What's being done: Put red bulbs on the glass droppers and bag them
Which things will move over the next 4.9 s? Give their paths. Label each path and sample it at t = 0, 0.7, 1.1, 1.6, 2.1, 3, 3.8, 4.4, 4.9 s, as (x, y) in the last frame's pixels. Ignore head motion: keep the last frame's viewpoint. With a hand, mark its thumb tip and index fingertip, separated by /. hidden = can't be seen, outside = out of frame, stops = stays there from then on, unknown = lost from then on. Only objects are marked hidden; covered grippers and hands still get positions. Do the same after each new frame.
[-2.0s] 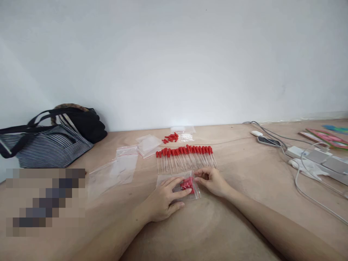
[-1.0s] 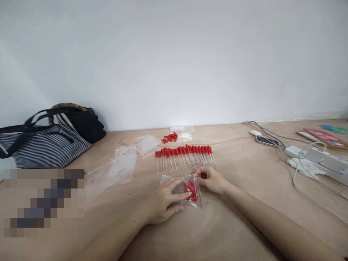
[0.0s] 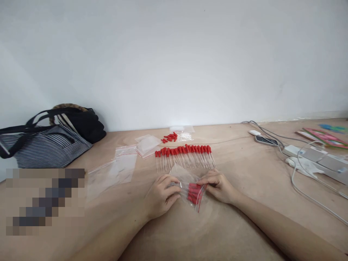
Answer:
clear zip bag of red-bulb droppers: (186, 187) (186, 181) (186, 179) (184, 180) (184, 176) (184, 176) (182, 175) stops
left hand: (178, 194)/(181, 194) (196, 203)/(190, 202) (187, 201)/(184, 205) (184, 204)/(182, 201) (177, 197)/(179, 202) stops
right hand: (202, 185)/(195, 187) (204, 184)/(195, 180) (200, 195)/(196, 182) (190, 195)/(188, 187) (190, 194)/(186, 188) (196, 187)/(191, 188) (192, 190)/(186, 189) (183, 192)/(186, 189) (187, 187)/(187, 182)

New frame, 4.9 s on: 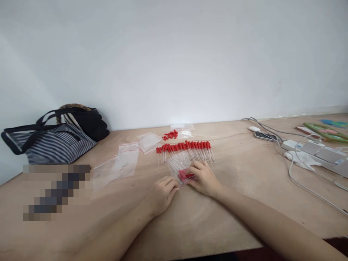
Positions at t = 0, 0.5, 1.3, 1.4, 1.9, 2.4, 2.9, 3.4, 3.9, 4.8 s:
left hand: (177, 187)/(177, 191) (176, 189)/(180, 194) (178, 186)/(181, 188) (178, 187)/(180, 188) (177, 185)/(180, 190) (176, 185)/(177, 190) (173, 184)/(175, 190) (178, 186)/(181, 187) (184, 184)/(186, 186) (175, 185)/(178, 186)
right hand: (187, 180)/(187, 176) (192, 180)/(187, 177) (193, 180)/(190, 184) (194, 181)/(192, 184) (189, 178)/(186, 175) (195, 187)/(191, 181) (196, 181)/(194, 183) (198, 184)/(196, 185) (193, 185)/(190, 187) (198, 181)/(195, 183)

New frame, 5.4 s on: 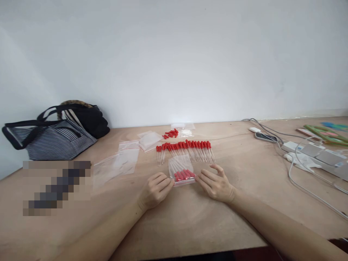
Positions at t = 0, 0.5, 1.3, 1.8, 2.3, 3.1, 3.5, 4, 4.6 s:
left hand: (172, 183)/(175, 184) (174, 183)/(177, 183) (181, 183)/(183, 183) (176, 185)/(181, 183) (178, 187)/(182, 186) (170, 189)/(175, 188) (169, 191)/(176, 189) (177, 191)/(181, 192) (172, 191)/(176, 190)
right hand: (201, 180)/(196, 180) (198, 179)/(194, 179) (192, 181)/(189, 182) (191, 182)/(188, 183) (192, 184)/(188, 185) (198, 183)/(196, 185) (197, 182)/(197, 185) (189, 187)/(187, 189) (195, 184)/(192, 187)

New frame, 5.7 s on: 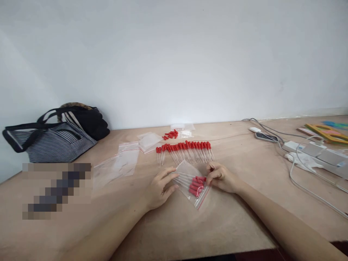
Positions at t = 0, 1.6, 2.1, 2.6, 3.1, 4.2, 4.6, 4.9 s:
clear zip bag of red-bulb droppers: (191, 183) (228, 152) (223, 150) stops
clear zip bag: (108, 173) (108, 173) (107, 170) (163, 171) (174, 178) stops
left hand: (175, 185)/(179, 176) (152, 166)/(151, 167) (121, 164)/(119, 159) (160, 185)/(168, 183) (184, 196)/(185, 173) (185, 200)/(183, 171) stops
right hand: (206, 180)/(206, 187) (228, 143)/(230, 146) (223, 145)/(226, 141) (204, 171)/(200, 165) (198, 185)/(193, 184) (194, 175)/(193, 174) (204, 143)/(206, 141) (200, 145)/(201, 144)

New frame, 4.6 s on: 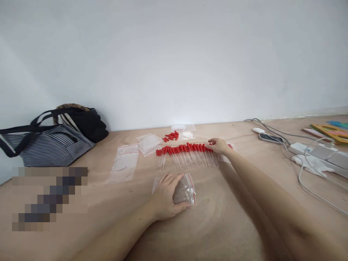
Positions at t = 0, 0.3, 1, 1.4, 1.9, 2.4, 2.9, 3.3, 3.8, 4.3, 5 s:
bunch of red-bulb glass droppers: (209, 154) (210, 153) (211, 156) (217, 174) (212, 181) (213, 183) (215, 186) (218, 188) (214, 186) (205, 187) (199, 191)
right hand: (206, 145)/(208, 143) (202, 147)/(203, 146) (210, 147)/(214, 148) (221, 166)/(225, 165) (214, 172)/(220, 173) (218, 193)/(207, 174) (219, 196)/(218, 184) (219, 193)/(221, 188) (214, 187)/(215, 188) (207, 188)/(207, 188) (202, 195)/(195, 191)

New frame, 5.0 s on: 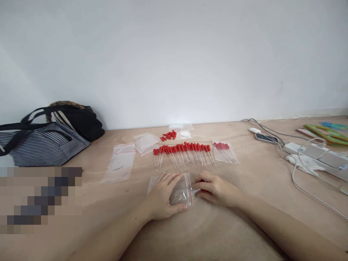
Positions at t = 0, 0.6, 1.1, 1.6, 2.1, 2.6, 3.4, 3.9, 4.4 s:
bunch of red-bulb glass droppers: (196, 190) (196, 193) (184, 190) (183, 194) (178, 192) (176, 191) (174, 189) stops
left hand: (187, 210)/(184, 176) (187, 209)/(184, 176) (186, 209)/(185, 177) (187, 210)/(185, 176) (187, 209)/(186, 175) (186, 203)/(184, 177) (185, 204)/(184, 175) (182, 203)/(181, 178) (184, 194)/(183, 175)
right hand: (198, 194)/(191, 190) (212, 197)/(205, 191) (196, 189)/(189, 189) (195, 198)/(195, 189) (186, 187)/(186, 189) (187, 194)/(183, 191) (196, 167)/(199, 171) (209, 158)/(213, 158) (209, 156)/(218, 161)

